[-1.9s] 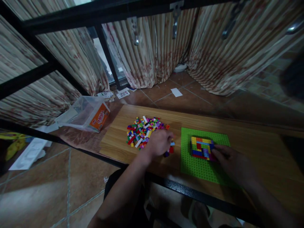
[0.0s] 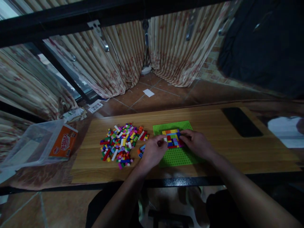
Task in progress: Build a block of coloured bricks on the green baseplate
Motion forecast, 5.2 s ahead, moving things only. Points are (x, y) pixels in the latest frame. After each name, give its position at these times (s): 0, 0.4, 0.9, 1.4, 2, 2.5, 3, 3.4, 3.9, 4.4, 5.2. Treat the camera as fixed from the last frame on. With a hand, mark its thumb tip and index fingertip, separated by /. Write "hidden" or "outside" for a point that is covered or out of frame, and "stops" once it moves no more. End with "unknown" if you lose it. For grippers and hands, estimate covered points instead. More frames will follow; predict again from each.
small white brick: (165, 139) (170, 142) (172, 143) (175, 143) (175, 142) (174, 143) (173, 141) (172, 141) hidden hidden hidden
left hand: (166, 143)/(169, 138) (170, 146)/(174, 140) (173, 146)/(176, 138) (176, 146)/(176, 140) (175, 144)/(177, 141) (174, 144)/(177, 141) (173, 145)/(173, 138) (172, 146)/(172, 138) (170, 146)/(171, 138) (170, 146)/(172, 140) (170, 147)/(172, 141)
right hand: (180, 137)/(178, 135) (181, 137)/(179, 135) (181, 137)/(178, 136) (181, 137)/(179, 136) (182, 137)/(178, 136) (182, 138)/(179, 137) (182, 137)/(178, 135) (177, 142)/(171, 140) (175, 144)/(170, 139) (173, 142)/(170, 140) (174, 140)/(174, 139)

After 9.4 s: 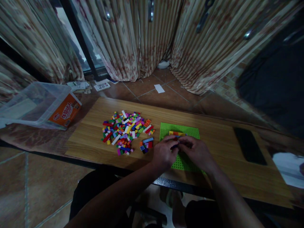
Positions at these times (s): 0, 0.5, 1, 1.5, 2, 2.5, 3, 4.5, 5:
left hand: (177, 149)/(181, 144) (177, 148)/(181, 144) (177, 148)/(181, 139) (177, 148)/(181, 134) (176, 149)/(178, 138) (175, 156)/(178, 148) (177, 158)/(177, 152) unknown
right hand: (179, 144)/(177, 142) (180, 144)/(177, 143) (180, 144)/(176, 142) (179, 145)/(176, 142) (181, 142)/(179, 143) (180, 142)/(179, 143) (179, 141)/(178, 143) (150, 150)/(148, 147) (151, 151)/(148, 147)

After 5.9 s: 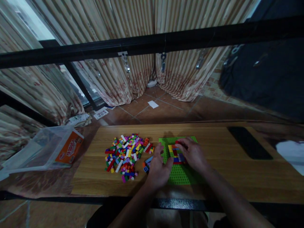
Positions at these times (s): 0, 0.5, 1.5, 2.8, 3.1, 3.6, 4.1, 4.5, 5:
left hand: (171, 158)/(162, 144) (177, 159)/(166, 142) (178, 161)/(167, 143) (172, 160)/(168, 146) (147, 146)/(149, 141) (138, 148)/(142, 144) (158, 150)/(158, 153) (152, 155)/(153, 157) (140, 147)/(146, 142)
right hand: (177, 144)/(176, 144) (173, 146)/(170, 146) (171, 147)/(169, 146) (178, 148)/(178, 146) (178, 147)/(178, 146) (178, 148)/(177, 146) (178, 145)/(176, 143) (176, 146)/(173, 145) (176, 146)/(173, 146)

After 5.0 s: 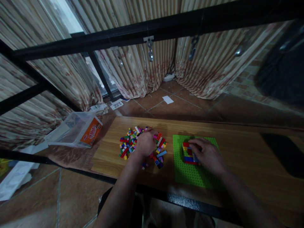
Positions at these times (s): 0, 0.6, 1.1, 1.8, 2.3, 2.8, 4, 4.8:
orange brick: hidden hidden hidden (158, 139) (158, 139) (160, 140) (187, 142) (192, 144)
left hand: (152, 139)/(159, 135) (161, 145)/(166, 139) (160, 143)/(163, 144) (157, 143)/(157, 139) (156, 139)/(157, 140) (158, 140)/(158, 142) (186, 146)/(184, 144) (186, 151)/(184, 143)

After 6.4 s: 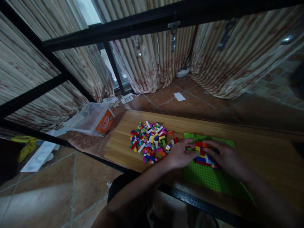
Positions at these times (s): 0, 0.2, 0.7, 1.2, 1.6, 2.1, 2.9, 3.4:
small purple brick: hidden hidden hidden hidden (192, 139) (193, 144) (194, 149) (193, 149)
small yellow brick: hidden hidden hidden hidden (196, 142) (197, 145) (219, 141) (210, 143)
left hand: (200, 154)/(196, 142) (188, 146)/(190, 141) (169, 147)/(172, 147) (171, 145)/(172, 145) (197, 145)/(192, 142) (196, 149)/(195, 148) (194, 153)/(196, 154) (192, 152)/(195, 152)
right hand: (204, 148)/(201, 144) (204, 149)/(201, 143) (205, 149)/(202, 144) (207, 147)/(204, 141) (199, 147)/(195, 140) (199, 148)/(193, 144) (220, 144)/(217, 142) (213, 144)/(210, 143)

